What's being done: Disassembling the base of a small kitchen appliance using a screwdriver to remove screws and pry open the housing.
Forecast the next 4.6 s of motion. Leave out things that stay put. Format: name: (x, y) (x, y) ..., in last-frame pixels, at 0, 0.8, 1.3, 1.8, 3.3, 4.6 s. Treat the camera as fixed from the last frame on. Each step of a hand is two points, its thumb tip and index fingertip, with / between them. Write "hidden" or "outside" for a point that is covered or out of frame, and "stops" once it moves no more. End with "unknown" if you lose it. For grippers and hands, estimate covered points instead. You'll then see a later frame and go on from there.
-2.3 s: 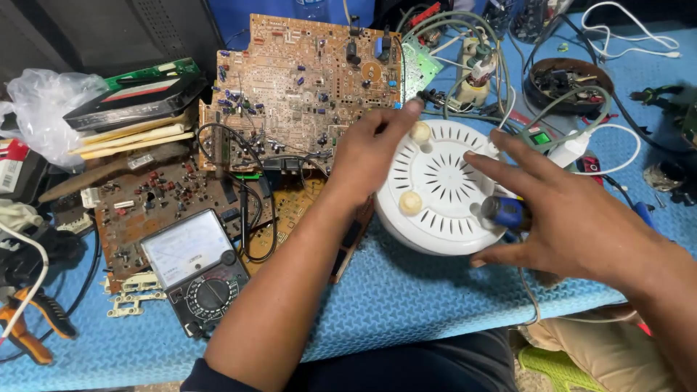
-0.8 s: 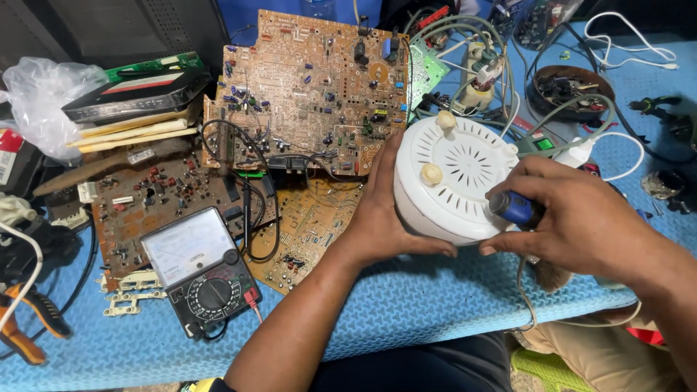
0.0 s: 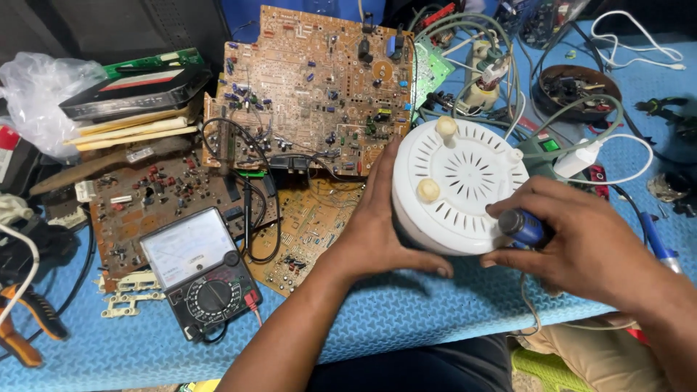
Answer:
round white kitchen appliance base: (462, 185) (467, 210) (469, 212) (476, 212) (477, 220) (477, 220)
blue-handled screwdriver: (527, 230) hidden hidden outside (544, 311) (522, 344)
left hand: (442, 266)/(393, 141) (446, 257)/(415, 174) (446, 261)/(414, 178) (455, 262)/(424, 178) (455, 270)/(423, 185) (458, 270)/(429, 185)

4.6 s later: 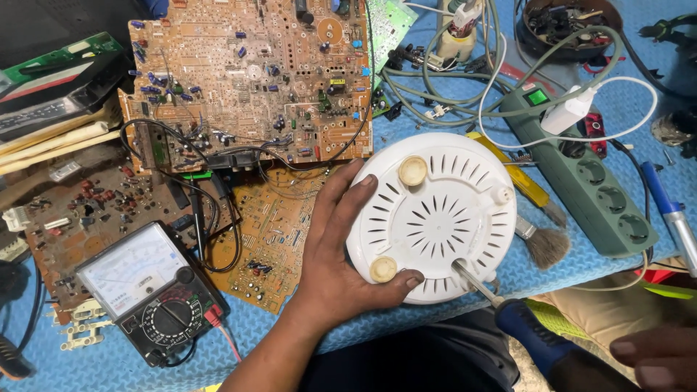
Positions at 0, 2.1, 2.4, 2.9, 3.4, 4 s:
round white kitchen appliance base: (432, 219) (438, 213) (444, 210) stops
blue-handled screwdriver: (514, 316) (517, 281) (535, 284) (567, 273) stops
left hand: (417, 277)/(372, 184) (421, 266)/(377, 174) (428, 263)/(385, 172) (442, 260)/(404, 170) (444, 262)/(408, 170) (445, 261)/(409, 169)
right hand: (677, 360)/(642, 336) (605, 302)/(605, 302) (639, 354)/(624, 271) (651, 322)/(639, 277) (639, 297)/(618, 247) (610, 311)/(590, 251)

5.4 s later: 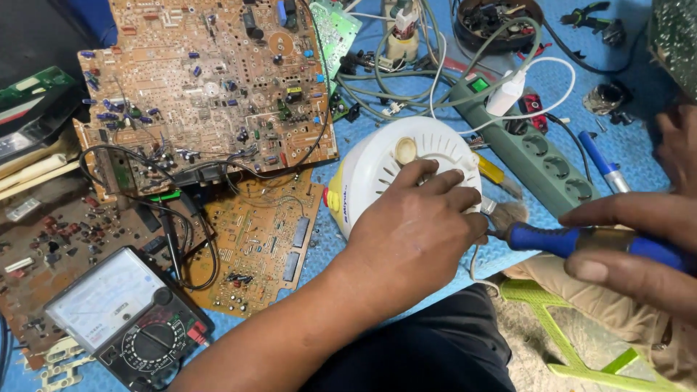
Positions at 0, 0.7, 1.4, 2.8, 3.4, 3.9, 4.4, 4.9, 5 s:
round white kitchen appliance base: (407, 183) (407, 180) (400, 179) stops
blue-handled screwdriver: hidden (515, 213) (515, 197) (511, 192) (511, 200) (519, 201) (516, 199) (513, 195) (519, 200)
left hand: (460, 234)/(473, 238) (484, 215)/(470, 211) (467, 205)/(463, 207) (456, 208)/(464, 201) (474, 216)/(461, 199) (467, 236)/(467, 187) stops

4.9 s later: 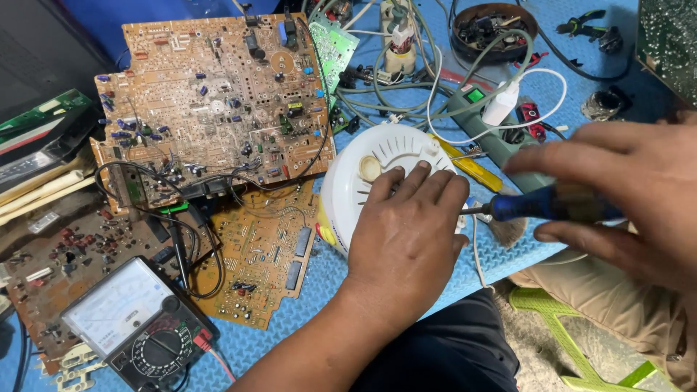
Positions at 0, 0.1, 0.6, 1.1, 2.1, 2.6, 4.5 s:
round white kitchen appliance base: (390, 192) (391, 192) (390, 194) (389, 193) (388, 189) (388, 196) (358, 229)
blue-handled screwdriver: (503, 207) (509, 212) (503, 213) (505, 217) (513, 211) (495, 216) (601, 216)
left hand: (460, 246)/(455, 203) (461, 247)/(455, 201) (460, 249)/(455, 203) (460, 244)/(453, 202) (459, 242)/(453, 202) (458, 246)/(452, 207) (424, 276)/(393, 220)
right hand: (545, 223)/(511, 187) (535, 222)/(528, 168) (554, 222)/(523, 188) (556, 234)/(534, 188) (539, 244)/(524, 164) (542, 234)/(506, 188) (606, 253)/(599, 262)

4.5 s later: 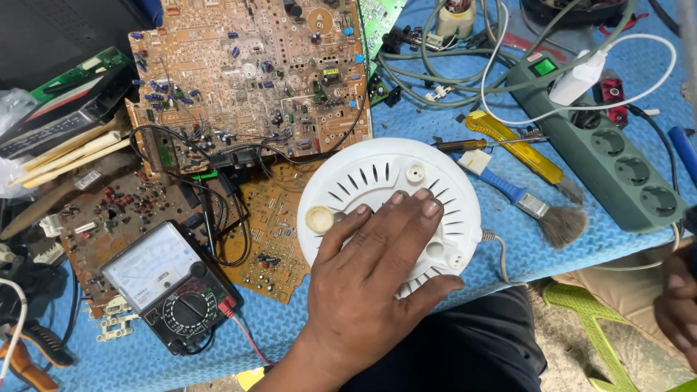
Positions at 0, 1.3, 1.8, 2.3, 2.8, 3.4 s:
round white kitchen appliance base: (390, 218) (395, 223) (373, 213) (376, 203) (386, 201) (382, 201)
blue-handled screwdriver: (687, 223) hidden hidden hidden hidden (469, 250)
left hand: (462, 277)/(432, 213) (377, 248)/(326, 169) (360, 242)/(315, 165) (368, 232)/(319, 158) (378, 234)/(329, 157) (375, 232)/(325, 155)

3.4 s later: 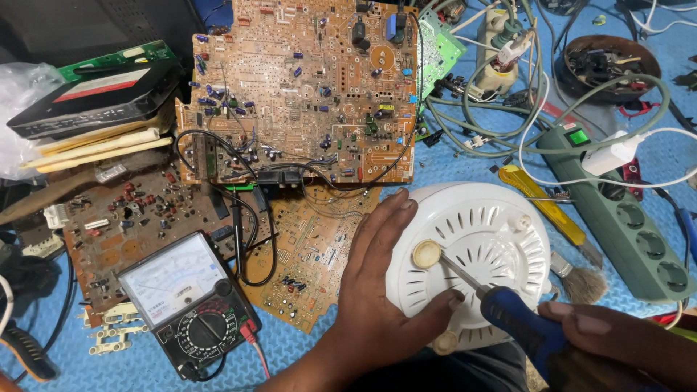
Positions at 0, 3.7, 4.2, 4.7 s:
round white kitchen appliance base: (468, 267) (471, 269) (477, 256) (486, 258)
blue-handled screwdriver: (500, 306) (539, 252) (550, 215) (528, 233)
left hand: (453, 295)/(410, 209) (472, 272)/(482, 247) (472, 255)/(474, 244) (478, 255)/(473, 238)
right hand: (569, 316)/(543, 308) (603, 267)/(635, 221) (588, 234)/(584, 185) (596, 275)/(585, 208)

